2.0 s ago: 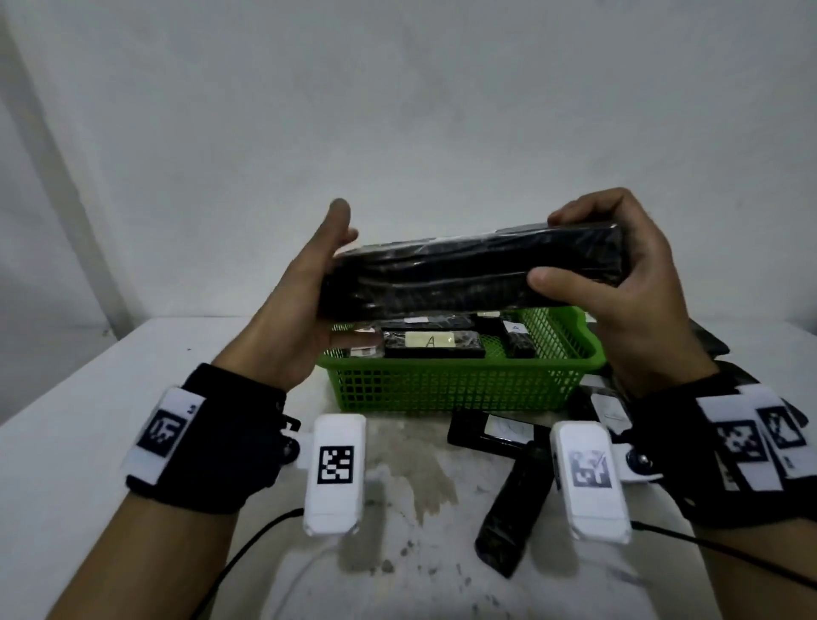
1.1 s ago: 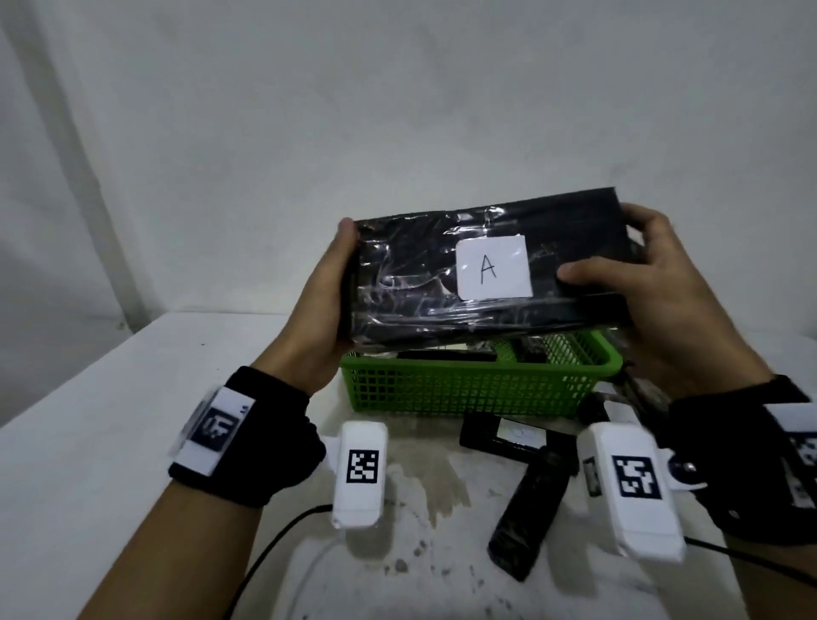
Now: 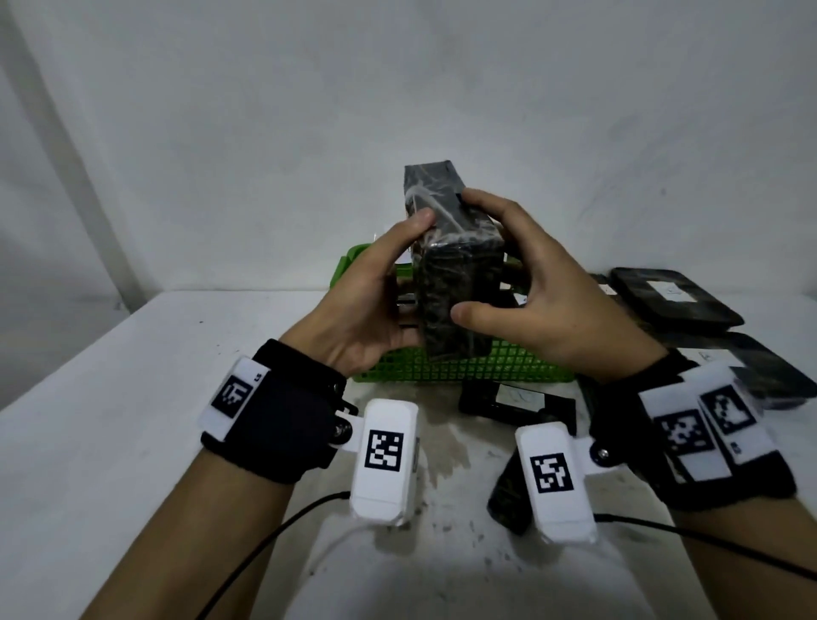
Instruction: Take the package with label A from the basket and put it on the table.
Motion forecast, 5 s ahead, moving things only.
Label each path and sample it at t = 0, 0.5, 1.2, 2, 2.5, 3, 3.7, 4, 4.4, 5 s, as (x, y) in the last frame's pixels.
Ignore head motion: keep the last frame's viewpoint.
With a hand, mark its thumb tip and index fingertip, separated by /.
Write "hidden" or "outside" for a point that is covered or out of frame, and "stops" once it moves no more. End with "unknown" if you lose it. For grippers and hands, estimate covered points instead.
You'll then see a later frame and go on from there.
large black wrapped package labeled A: (452, 262) (489, 213) (508, 181) (476, 198) (504, 214) (509, 227) (532, 183) (549, 184) (502, 165) (583, 199)
left hand: (432, 215)/(462, 240) (463, 294)/(449, 196) (463, 294)/(461, 156) (375, 143)/(441, 179) (454, 274)/(464, 221) (469, 304)/(465, 223) (492, 307)/(482, 226) (547, 268)/(508, 173) (488, 239)/(467, 157) (456, 210)/(438, 164)
right hand: (451, 308)/(463, 191) (498, 227)/(500, 190) (623, 121)/(531, 111) (468, 268)/(498, 142) (509, 206)/(522, 164) (483, 255)/(548, 166) (547, 202)/(521, 155) (536, 212)/(539, 175) (554, 176)/(550, 120) (625, 210)/(685, 169)

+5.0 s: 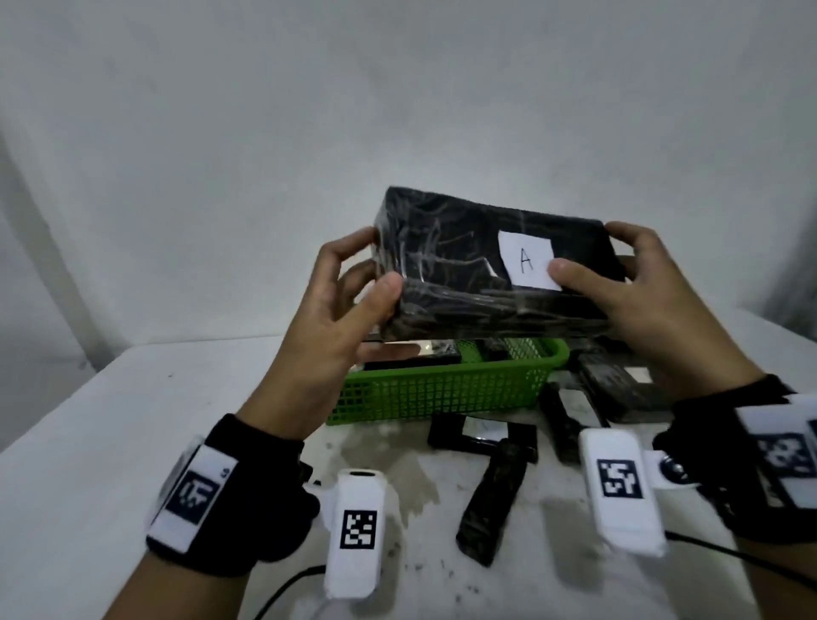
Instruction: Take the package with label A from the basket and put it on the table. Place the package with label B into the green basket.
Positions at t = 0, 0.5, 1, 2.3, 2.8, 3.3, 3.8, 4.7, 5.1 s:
large black wrapped package labeled A: (495, 268) outside outside (687, 460) stops
small black wrapped package labeled B: (571, 417) (571, 417) (571, 417) (571, 417) (559, 443) (469, 324) (424, 321) (434, 321) (435, 320)
left hand: (397, 275)/(384, 230) (690, 448)/(639, 455) (695, 438)/(620, 418) (545, 449)/(549, 446) (550, 452)/(519, 457) (431, 356)/(443, 319) (397, 308)/(402, 287) (409, 318)/(399, 312) (418, 319)/(405, 295)
right hand: (551, 259)/(602, 219) (781, 405)/(816, 376) (769, 424)/(798, 407) (592, 433)/(591, 377) (573, 518)/(547, 398) (487, 318)/(489, 299) (432, 326)/(425, 308) (435, 324)/(443, 303) (440, 334)/(464, 314)

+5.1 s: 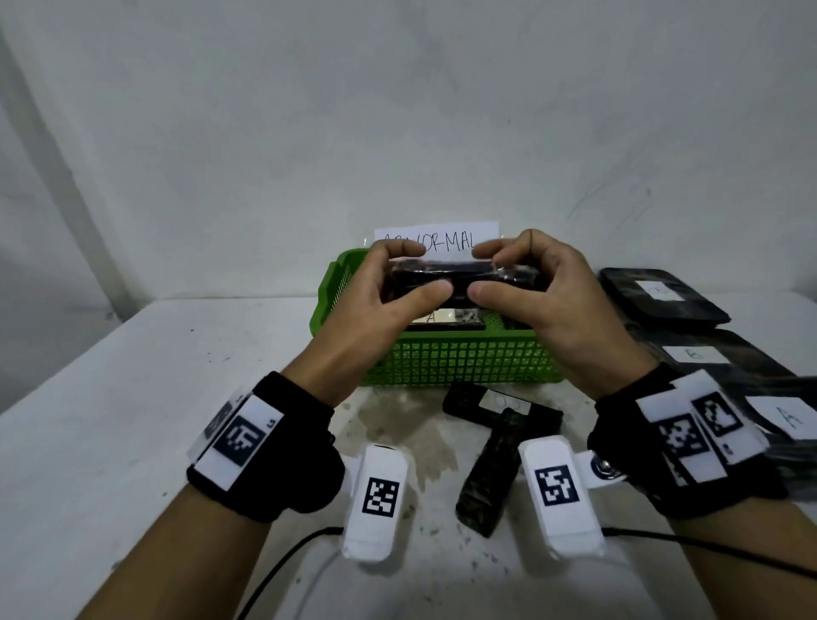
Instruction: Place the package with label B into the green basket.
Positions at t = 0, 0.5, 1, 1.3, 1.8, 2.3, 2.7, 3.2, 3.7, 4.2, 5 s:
small black wrapped package labeled B: (462, 281) (474, 301) (467, 291) (455, 288) (468, 286) (481, 293) (463, 297) (447, 291) (457, 292) (464, 279) (457, 289)
left hand: (447, 273)/(433, 249) (456, 299)/(438, 267) (449, 281)/(444, 270) (441, 282)/(436, 269) (444, 291)/(431, 256) (443, 277)/(444, 286) (438, 263)/(445, 279) (428, 265)/(437, 272) (451, 310)/(433, 255) (465, 319)/(450, 232) (458, 311)/(442, 250)
right hand: (469, 292)/(497, 271) (485, 295)/(483, 278) (476, 296)/(473, 257) (478, 297)/(471, 270) (481, 281)/(484, 241) (497, 272)/(488, 246) (466, 314)/(448, 245) (449, 318)/(441, 258) (464, 290)/(455, 261) (493, 261)/(460, 249) (476, 259)/(485, 223)

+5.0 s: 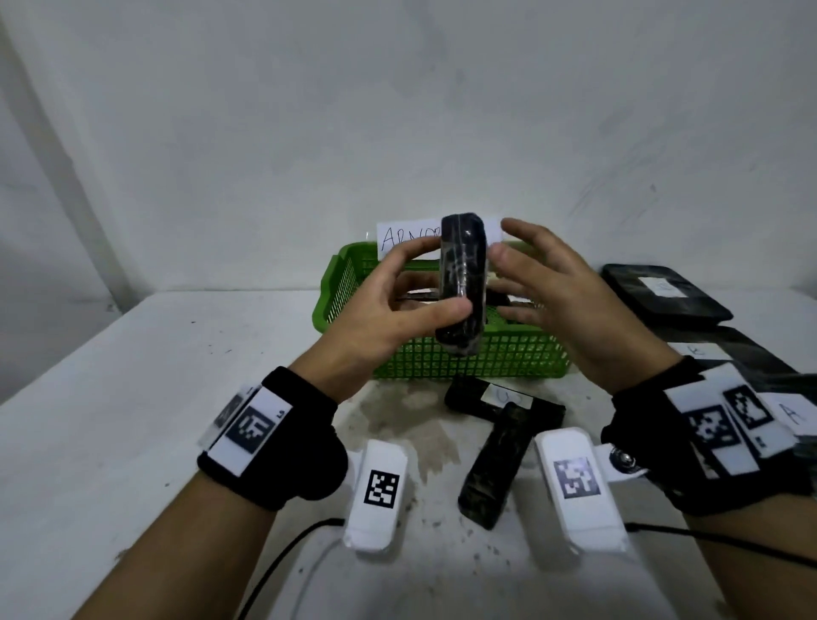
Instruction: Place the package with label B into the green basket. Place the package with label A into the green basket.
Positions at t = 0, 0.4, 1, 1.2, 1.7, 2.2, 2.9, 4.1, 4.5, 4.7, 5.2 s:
small black wrapped package labeled B: (462, 283) (474, 300) (476, 288) (474, 282) (645, 295) (642, 318) (611, 358) hidden hidden hidden hidden
small dark wrapped package with a blue A label: (495, 465) (495, 465) (495, 465) (495, 465) (495, 465) (495, 465) (495, 465) (428, 261) (442, 246) (456, 263) (455, 267)
left hand: (464, 304)/(447, 243) (467, 314)/(466, 257) (467, 330)/(470, 247) (471, 316)/(471, 237) (596, 331)/(608, 301) (561, 331)/(570, 323) (546, 329)/(552, 320) (398, 260)/(403, 243) (417, 240)/(417, 219) (442, 264)/(433, 245) (437, 249)/(435, 251)
right hand: (483, 252)/(491, 216) (457, 291)/(477, 238) (481, 271)/(460, 269) (475, 268)/(482, 246) (619, 350)/(618, 262) (651, 357)/(619, 288) (609, 401)/(567, 333) (462, 272)/(470, 251) (459, 235)/(463, 230) (457, 263)/(464, 251) (451, 267)/(463, 246)

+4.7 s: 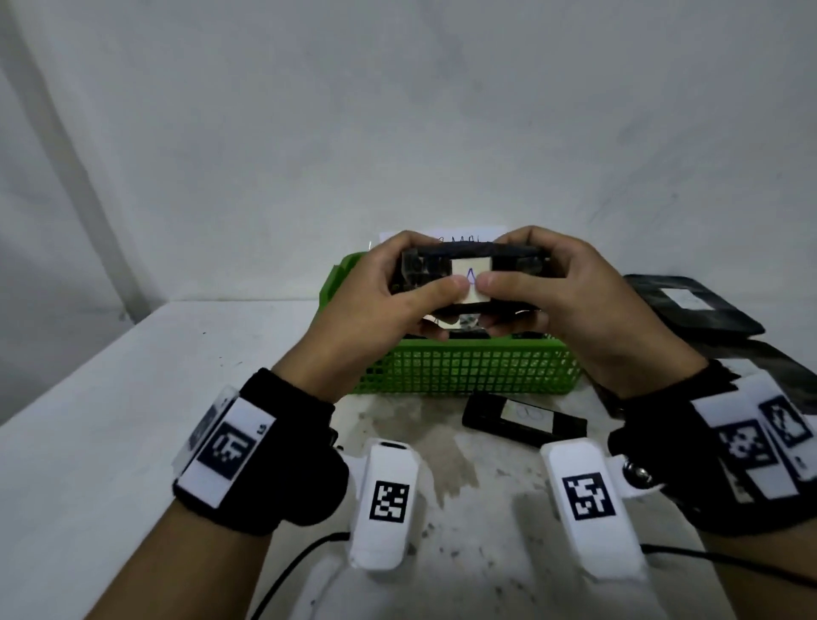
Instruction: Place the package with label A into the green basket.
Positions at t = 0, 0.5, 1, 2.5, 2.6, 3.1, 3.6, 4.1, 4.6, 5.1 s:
small dark wrapped package with a blue A label: (475, 277) (474, 281) (481, 293) (472, 304) (475, 301) (479, 285) (477, 289) (495, 304) (493, 300) (489, 284)
left hand: (461, 279)/(451, 258) (456, 263)/(453, 264) (460, 294)/(455, 263) (468, 300)/(455, 286) (463, 299)/(454, 283) (451, 293)/(449, 272) (440, 258)/(451, 270) (479, 280)/(492, 290) (479, 281)/(491, 303) (476, 323)/(478, 276)
right hand: (477, 278)/(484, 265) (470, 281)/(482, 260) (476, 294)/(495, 251) (477, 309)/(487, 268) (480, 305)/(492, 267) (489, 281)/(491, 248) (485, 287)/(487, 262) (488, 311)/(499, 222) (489, 318)/(491, 236) (490, 286)/(482, 254)

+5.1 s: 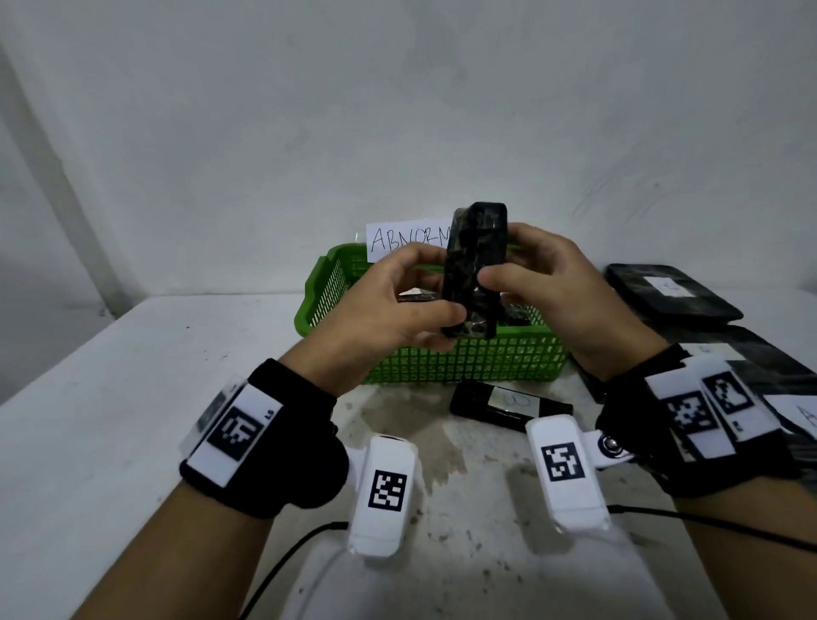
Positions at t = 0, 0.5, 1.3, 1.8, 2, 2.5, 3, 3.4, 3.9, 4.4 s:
small dark wrapped package with a blue A label: (475, 270) (474, 275) (462, 262) (476, 275) (473, 287) (471, 284) (441, 256) (473, 255) (414, 319) (415, 321)
left hand: (462, 309)/(464, 262) (455, 314)/(462, 263) (436, 232)/(443, 241) (462, 303)/(459, 271) (467, 316)/(464, 281) (445, 299)/(455, 267) (452, 269)/(438, 240) (383, 242)/(384, 237) (382, 284)/(379, 283) (380, 282)/(378, 282)
right hand: (476, 272)/(468, 240) (474, 261)/(471, 239) (454, 285)/(460, 225) (469, 270)/(469, 236) (473, 276)/(461, 242) (478, 278)/(448, 246) (470, 255)/(456, 253) (479, 252)/(488, 249) (415, 310)/(415, 307) (415, 319)/(426, 308)

